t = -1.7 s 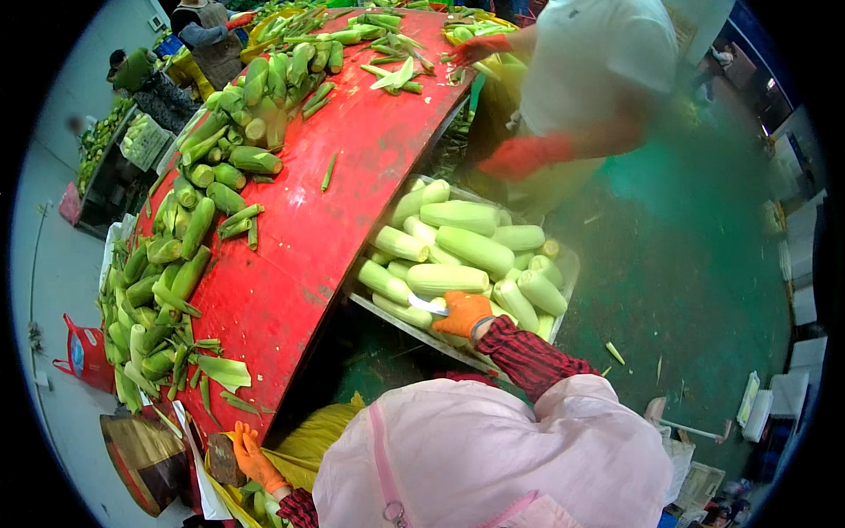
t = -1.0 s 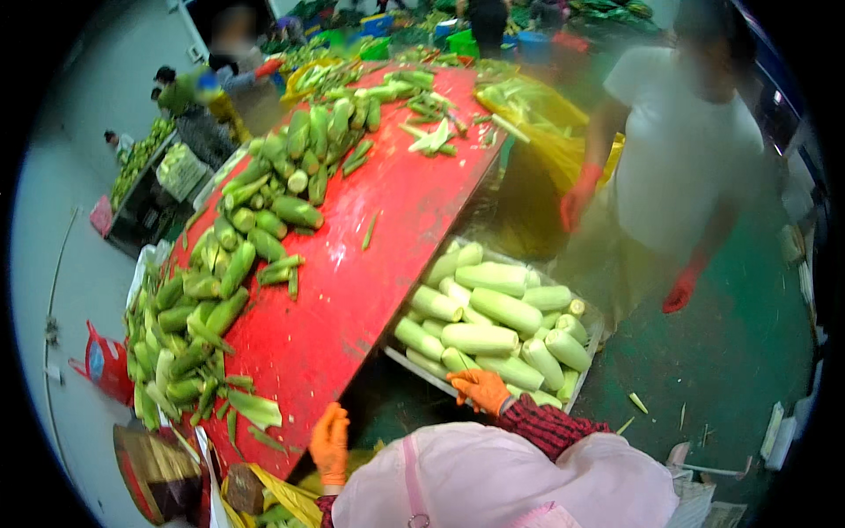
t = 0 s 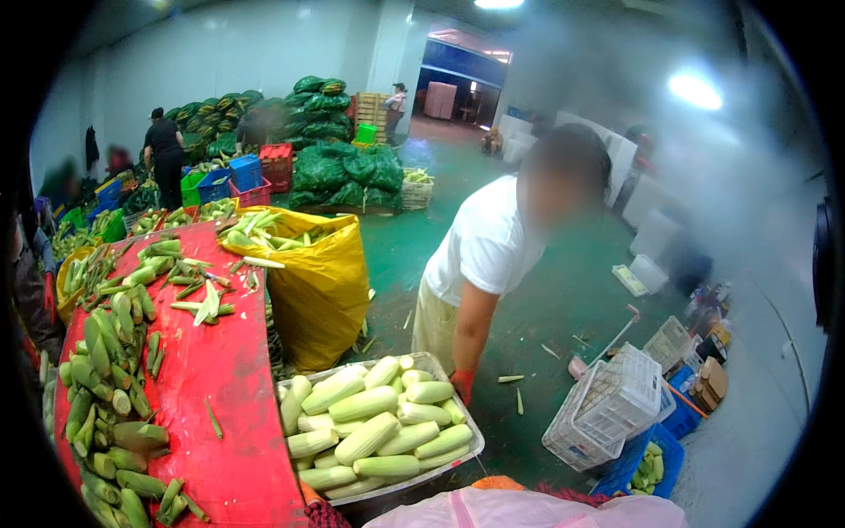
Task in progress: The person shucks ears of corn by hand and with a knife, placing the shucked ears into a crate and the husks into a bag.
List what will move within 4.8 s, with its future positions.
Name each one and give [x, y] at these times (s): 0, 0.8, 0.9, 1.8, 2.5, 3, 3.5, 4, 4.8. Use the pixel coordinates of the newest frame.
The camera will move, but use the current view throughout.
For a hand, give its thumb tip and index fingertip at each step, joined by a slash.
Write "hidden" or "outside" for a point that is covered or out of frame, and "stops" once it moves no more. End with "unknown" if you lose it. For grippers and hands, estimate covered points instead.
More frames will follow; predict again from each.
small knife: [483, 470] hidden hidden hidden [524, 487] [563, 490] [593, 488] hidden hidden
white crate full of shucked corn: [374, 425] [362, 433] [364, 432] [384, 430] [415, 420] [445, 405] [458, 398] [489, 399] [463, 418]
left hand: [292, 472]/[275, 478] [284, 472]/[271, 479] [285, 467]/[272, 475] [300, 468]/[311, 464] [332, 467]/[343, 463] [376, 454]/[394, 455] [396, 432]/[410, 440] [428, 442]/[444, 441] [414, 456]/[427, 461]
right hand: [471, 495]/[466, 495] [497, 479]/[500, 482] [495, 481]/[498, 484] [501, 493]/[508, 497] [524, 498]/[528, 505] [563, 500]/[564, 512] [590, 501]/[589, 506] [594, 496]/[595, 505] [584, 505]/[581, 513]

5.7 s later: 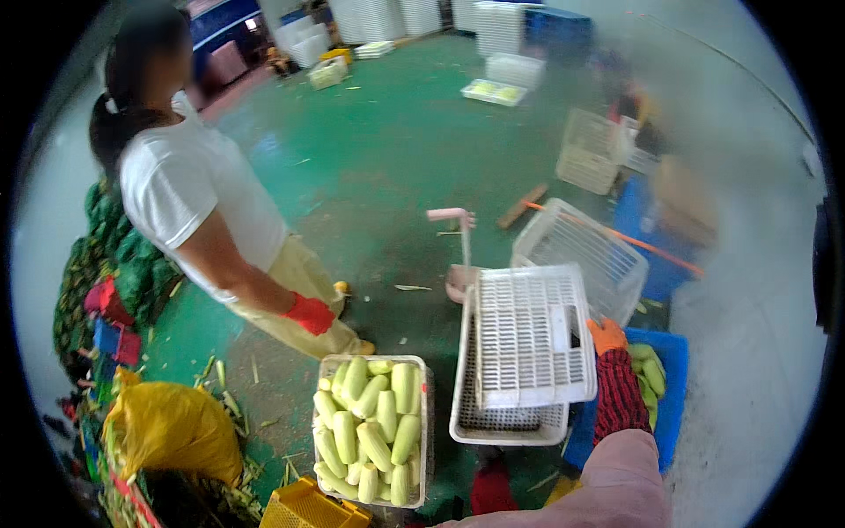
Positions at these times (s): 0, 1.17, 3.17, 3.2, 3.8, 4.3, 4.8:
empty white plastic crate: [531, 335] [485, 432] outside outside outside outside outside
left hand: [371, 482]/[373, 482] outside outside outside outside outside outside
right hand: [588, 322]/[604, 320] [549, 410]/[542, 408] outside outside outside [401, 513]/[410, 519] outside

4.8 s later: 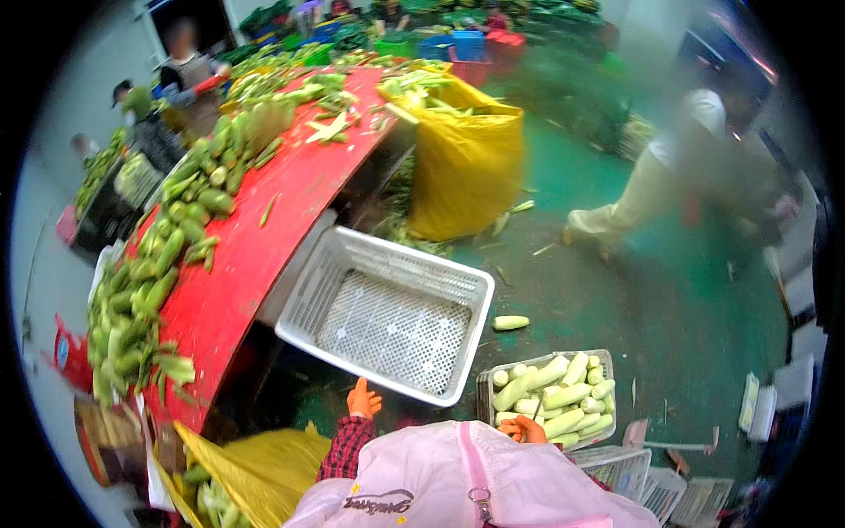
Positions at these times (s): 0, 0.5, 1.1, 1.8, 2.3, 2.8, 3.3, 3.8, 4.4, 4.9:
small knife: hidden hidden hidden [512, 330] [521, 350] [531, 375] [542, 404] [535, 384] [523, 352] [376, 314]
empty white plastic crate: [385, 314] [389, 313] [364, 296] [373, 310] stops
pale shucked ear of corn: [511, 322] [511, 322] [511, 322] [511, 322] [512, 329] [508, 322] [553, 398] [541, 385] hidden hidden
left hand: [360, 377]/[363, 385] [365, 369]/[365, 369] [314, 229]/[290, 208] [296, 210]/[283, 192] unknown
right hand: [518, 416]/[504, 422] [473, 367]/[475, 366] [436, 326]/[429, 331] [505, 328]/[503, 339] [501, 323]/[498, 335] [500, 329]/[489, 336] [532, 398]/[535, 410] [512, 416]/[510, 422] [502, 379]/[490, 376] [376, 325]/[363, 315]

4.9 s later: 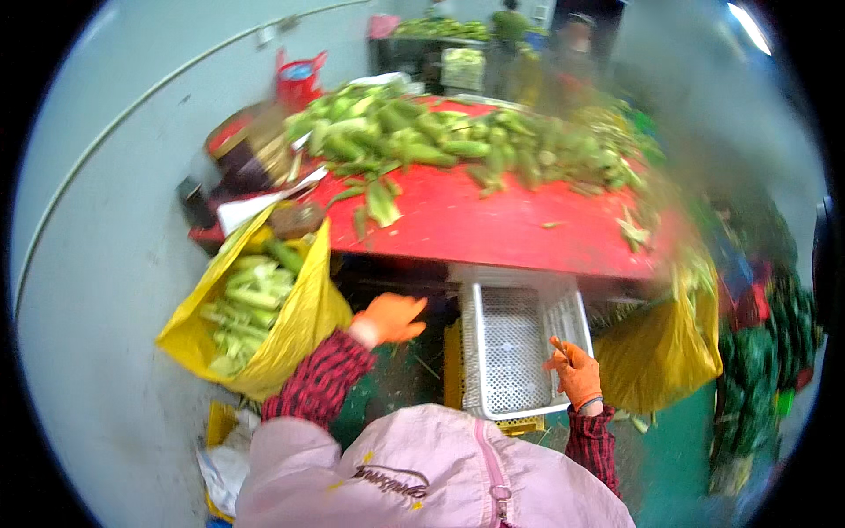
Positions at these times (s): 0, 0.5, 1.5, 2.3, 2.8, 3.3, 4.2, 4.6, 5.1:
small knife: [561, 352] [514, 278] [448, 187] [421, 161] [290, 334] [288, 338] hidden hidden hidden
green ear of corn: hidden hidden [453, 184] [383, 212] [271, 319] [267, 338] [240, 342] [252, 333] [257, 328]
left hand: [419, 329]/[419, 305] [465, 270]/[477, 244] [339, 298]/[330, 280] [329, 232]/[324, 216] [250, 318]/[262, 304] [241, 327]/[264, 319] [212, 325]/[233, 311] [227, 324]/[234, 318] [232, 315]/[238, 310]
right hand: [554, 356]/[553, 342] [442, 360]/[444, 356] [457, 196]/[464, 177] [398, 178]/[397, 185] [307, 315]/[271, 293] [293, 346]/[272, 318] [302, 247]/[303, 254] [249, 335]/[269, 337] [264, 327]/[272, 328]

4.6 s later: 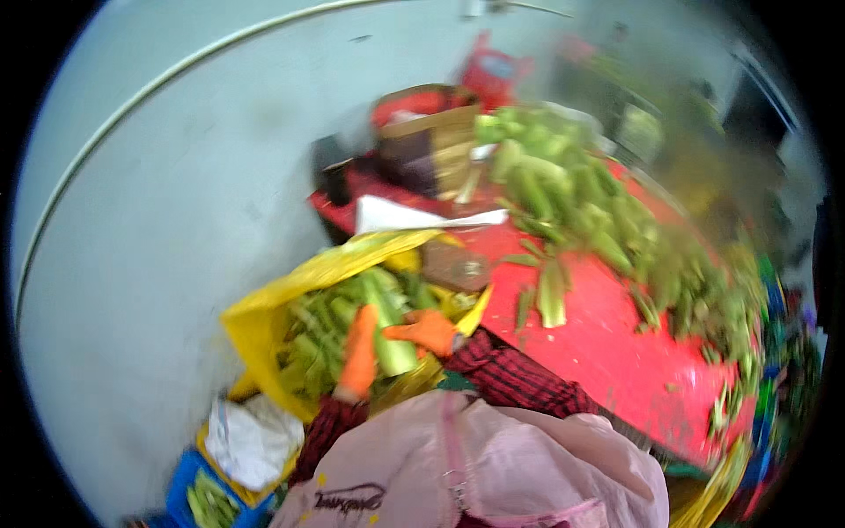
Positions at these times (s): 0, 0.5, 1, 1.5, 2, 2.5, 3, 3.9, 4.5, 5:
small knife: hidden hidden [414, 293] [399, 287] [383, 281] [365, 275] hidden hidden hidden hidden
green ear of corn: [389, 330] [401, 330] [382, 322] [351, 337] [359, 337] [366, 332] [336, 321] [590, 436] hidden hidden
green ear of corn: [600, 243] [600, 243] [600, 243] [600, 243] [600, 243] [600, 243] [600, 243] [600, 243] [592, 245] [600, 264]
left hand: [365, 310]/[368, 299] [383, 308]/[383, 297] [377, 308]/[375, 297] [341, 328]/[345, 322] [367, 328]/[342, 310] [343, 325]/[351, 312] [350, 319]/[326, 289] [480, 327]/[482, 307] [470, 337]/[467, 318] [488, 325]/[486, 303]
right hand: [387, 333]/[405, 341] [410, 333]/[415, 334] [405, 324]/[407, 324] [414, 298]/[427, 299] [366, 322]/[375, 327] [358, 310]/[359, 326] [385, 302]/[397, 269] [600, 424]/[601, 427] [608, 267]/[621, 259] [604, 276]/[611, 282]

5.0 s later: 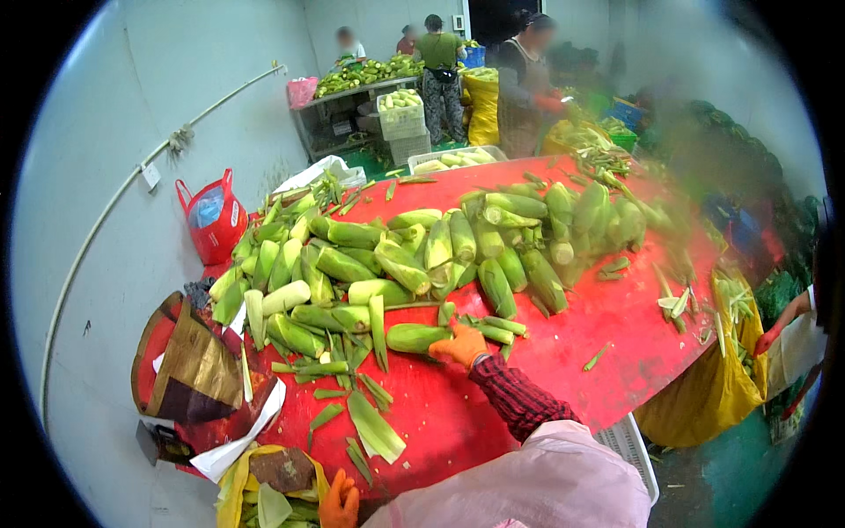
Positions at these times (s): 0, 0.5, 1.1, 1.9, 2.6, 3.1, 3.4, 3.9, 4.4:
small knife: hidden [314, 419] outside outside outside [259, 527] [262, 519] [251, 521] [269, 525]
green ear of corn: [419, 339] [314, 509] outside outside outside outside outside outside outside
left hand: [353, 489]/[339, 471] [330, 512]/[311, 454] outside/[261, 527] outside outside outside outside outside outside
right hand: [432, 348]/[450, 336] [304, 468]/[309, 456] outside outside outside outside outside outside [271, 512]/[280, 492]

